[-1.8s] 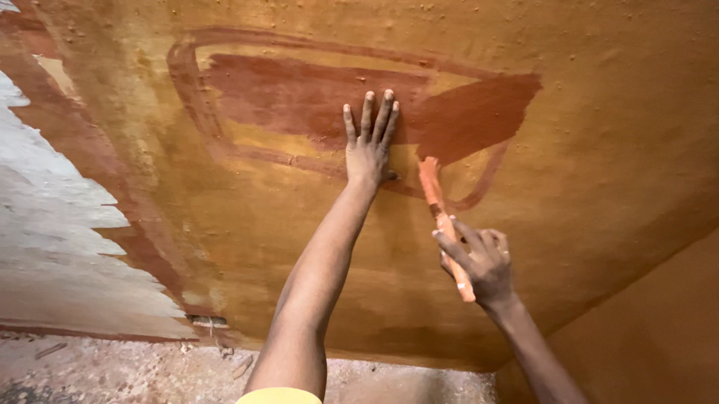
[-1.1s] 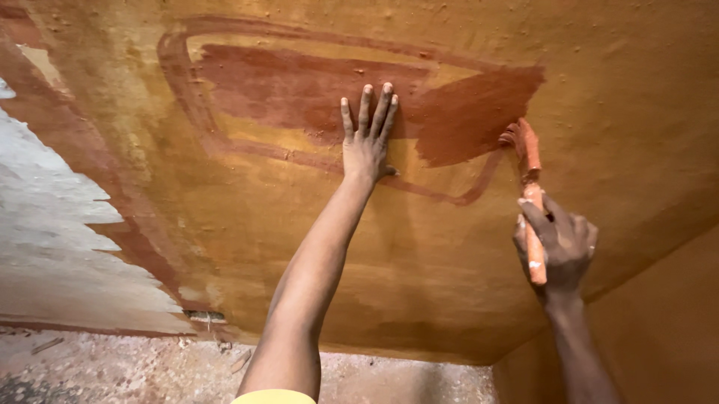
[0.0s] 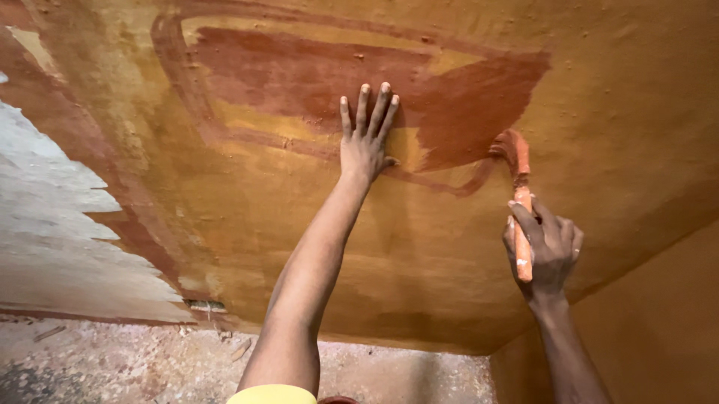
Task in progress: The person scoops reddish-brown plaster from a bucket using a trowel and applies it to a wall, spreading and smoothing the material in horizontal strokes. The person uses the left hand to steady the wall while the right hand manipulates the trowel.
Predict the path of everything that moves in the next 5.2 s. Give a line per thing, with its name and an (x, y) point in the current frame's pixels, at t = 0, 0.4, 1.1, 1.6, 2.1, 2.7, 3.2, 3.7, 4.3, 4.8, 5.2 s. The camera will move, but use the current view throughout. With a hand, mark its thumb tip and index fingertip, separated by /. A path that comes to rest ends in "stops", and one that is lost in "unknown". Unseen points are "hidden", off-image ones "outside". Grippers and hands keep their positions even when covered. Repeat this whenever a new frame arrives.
orange-handled paintbrush: (522, 195) (466, 207) (475, 221) (477, 225) (438, 230) (472, 229) (426, 198) (376, 183) (393, 180) (491, 168) (398, 191)
left hand: (395, 163)/(395, 96) (396, 161)/(395, 102) (395, 163)/(393, 104) (395, 164)/(393, 105) (397, 165)/(395, 107) (396, 163)/(397, 106) (373, 140)/(412, 116) (351, 152)/(379, 105) (312, 151)/(333, 93) (321, 131)/(333, 87) (344, 145)/(352, 97)
right hand: (508, 224)/(510, 205) (457, 238)/(458, 217) (468, 250)/(469, 229) (468, 251)/(471, 232) (434, 256)/(435, 237) (464, 248)/(471, 235) (419, 219)/(423, 204) (370, 206)/(371, 188) (391, 209)/(387, 189) (477, 190)/(481, 177) (397, 216)/(392, 196)

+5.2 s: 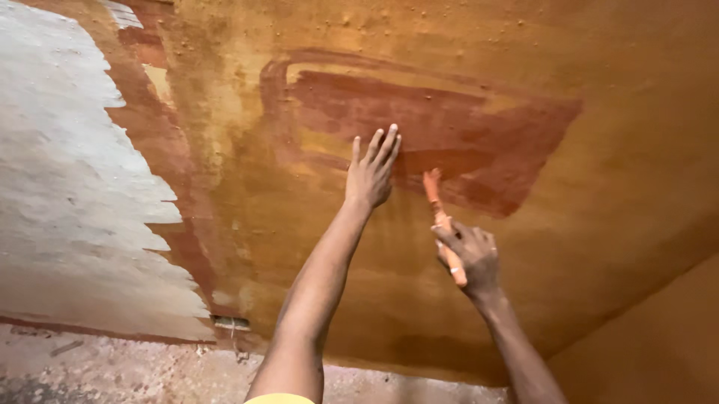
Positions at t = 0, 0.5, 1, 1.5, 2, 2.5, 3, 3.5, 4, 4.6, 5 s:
orange-handled paintbrush: (443, 221) (518, 202) (442, 227) (483, 189) (532, 156) (445, 175) (551, 156) (476, 154) (470, 159) (474, 187) (413, 223)
right hand: (441, 244)/(438, 225) (507, 227)/(508, 205) (443, 255)/(436, 235) (486, 215)/(477, 193) (515, 178)/(520, 164) (445, 196)/(443, 177) (537, 179)/(545, 165) (465, 171)/(470, 156) (469, 177)/(472, 163) (466, 210)/(467, 194) (416, 247)/(408, 228)

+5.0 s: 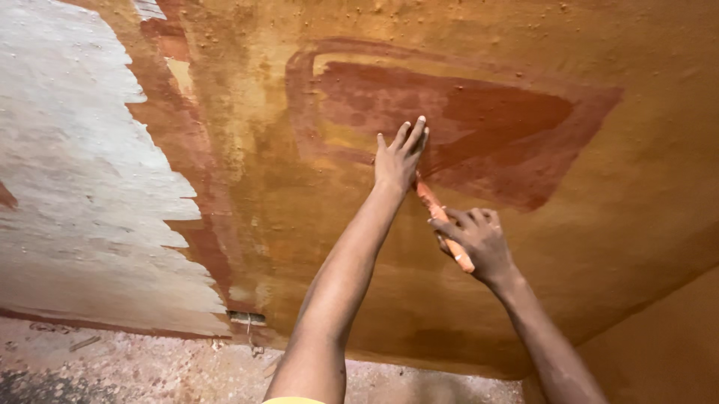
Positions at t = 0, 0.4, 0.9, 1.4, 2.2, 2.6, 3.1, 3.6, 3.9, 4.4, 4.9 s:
orange-handled paintbrush: (438, 214) (529, 174) (452, 202) (491, 184) (434, 210) (487, 177) (497, 163) (393, 205) (447, 173) (461, 157) (396, 195)
left hand: (413, 170)/(425, 129) (409, 160)/(427, 126) (414, 161)/(429, 126) (399, 157)/(422, 126) (370, 161)/(397, 127) (354, 164)/(374, 127) (355, 168)/(371, 130) (352, 174)/(362, 147) (353, 171)/(358, 154) stops
right hand: (442, 240)/(434, 219) (515, 200)/(516, 181) (452, 233)/(447, 212) (486, 213)/(483, 192) (443, 238)/(432, 221) (485, 207)/(481, 186) (482, 188)/(484, 170) (408, 232)/(393, 214) (453, 203)/(439, 182) (454, 186)/(452, 165) (408, 213)/(400, 193)

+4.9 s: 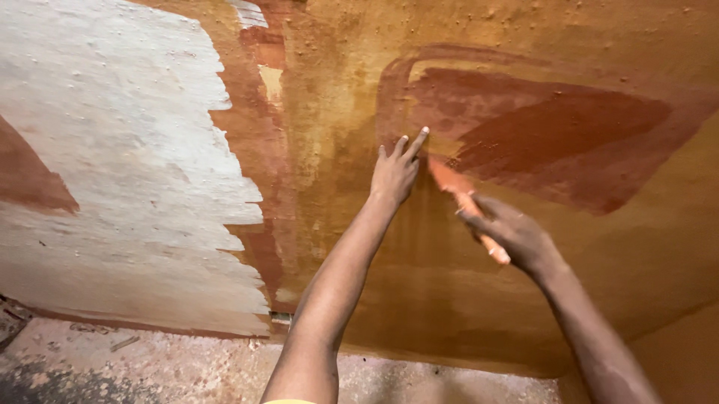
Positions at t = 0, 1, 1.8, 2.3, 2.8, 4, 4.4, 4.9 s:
orange-handled paintbrush: (465, 202) (519, 159) (496, 143) (421, 141) (462, 149) (409, 130) (397, 135) (460, 139)
left hand: (410, 174)/(411, 163) (537, 212)/(515, 158) (494, 172)/(502, 139) (432, 157)/(425, 133) (470, 172)/(466, 148) (413, 144)/(407, 123) (408, 155)/(404, 129) (466, 157)/(464, 138)
right hand: (479, 220)/(470, 200) (509, 189)/(526, 157) (525, 194)/(542, 158) (520, 196)/(532, 164) (495, 170)/(519, 101) (489, 160)/(530, 95) stops

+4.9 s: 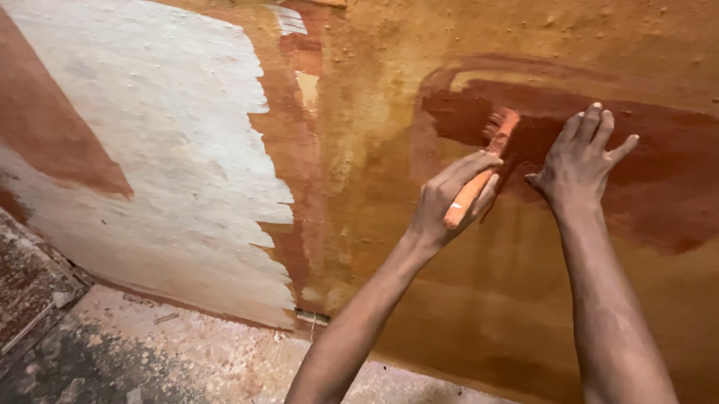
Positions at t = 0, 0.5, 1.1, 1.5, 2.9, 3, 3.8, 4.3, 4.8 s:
orange-handled paintbrush: (488, 160) (382, 139) (472, 152) (401, 145) (468, 174) (479, 181) (421, 190) (439, 197) (393, 182)
left hand: (492, 180)/(492, 159) (395, 150)/(387, 131) (478, 175)/(479, 153) (414, 162)/(410, 142) (478, 189)/(476, 171) (485, 197)/(483, 179) (429, 204)/(427, 189) (443, 213)/(442, 198) (404, 192)/(399, 177)
right hand: (528, 180)/(584, 115) (520, 182)/(579, 114) (520, 185)/(580, 114) (515, 186)/(565, 119) (511, 209)/(539, 138) (510, 211)/(539, 138) (504, 214)/(538, 146) stops

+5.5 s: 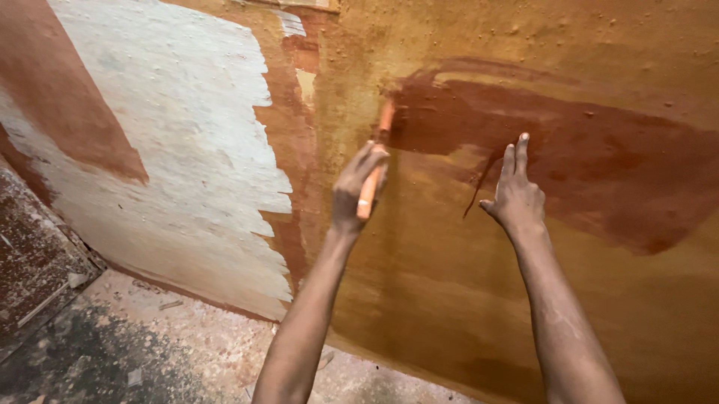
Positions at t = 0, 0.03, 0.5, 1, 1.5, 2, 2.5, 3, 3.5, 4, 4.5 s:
orange-handled paintbrush: (377, 151) (369, 152) (428, 153) (435, 152) (408, 138) (502, 161) (422, 152) (536, 164) (434, 156) (578, 167) (486, 151)
left hand: (385, 167)/(383, 152) (378, 163)/(375, 148) (435, 175)/(432, 156) (439, 169)/(440, 152) (419, 156)/(416, 139) (502, 181)/(503, 163) (433, 169)/(430, 154) (537, 181)/(538, 164) (444, 168)/(439, 153) (578, 184)/(579, 165) (493, 163)/(491, 145)
right hand: (482, 206)/(515, 144) (481, 206)/(515, 144) (481, 206)/(515, 144) (479, 208)/(513, 148) (483, 202)/(507, 194) (487, 197)/(506, 151) (489, 201)/(511, 187) (543, 188)/(571, 145) (548, 190)/(592, 134) (553, 198)/(590, 133) (553, 198)/(594, 135)

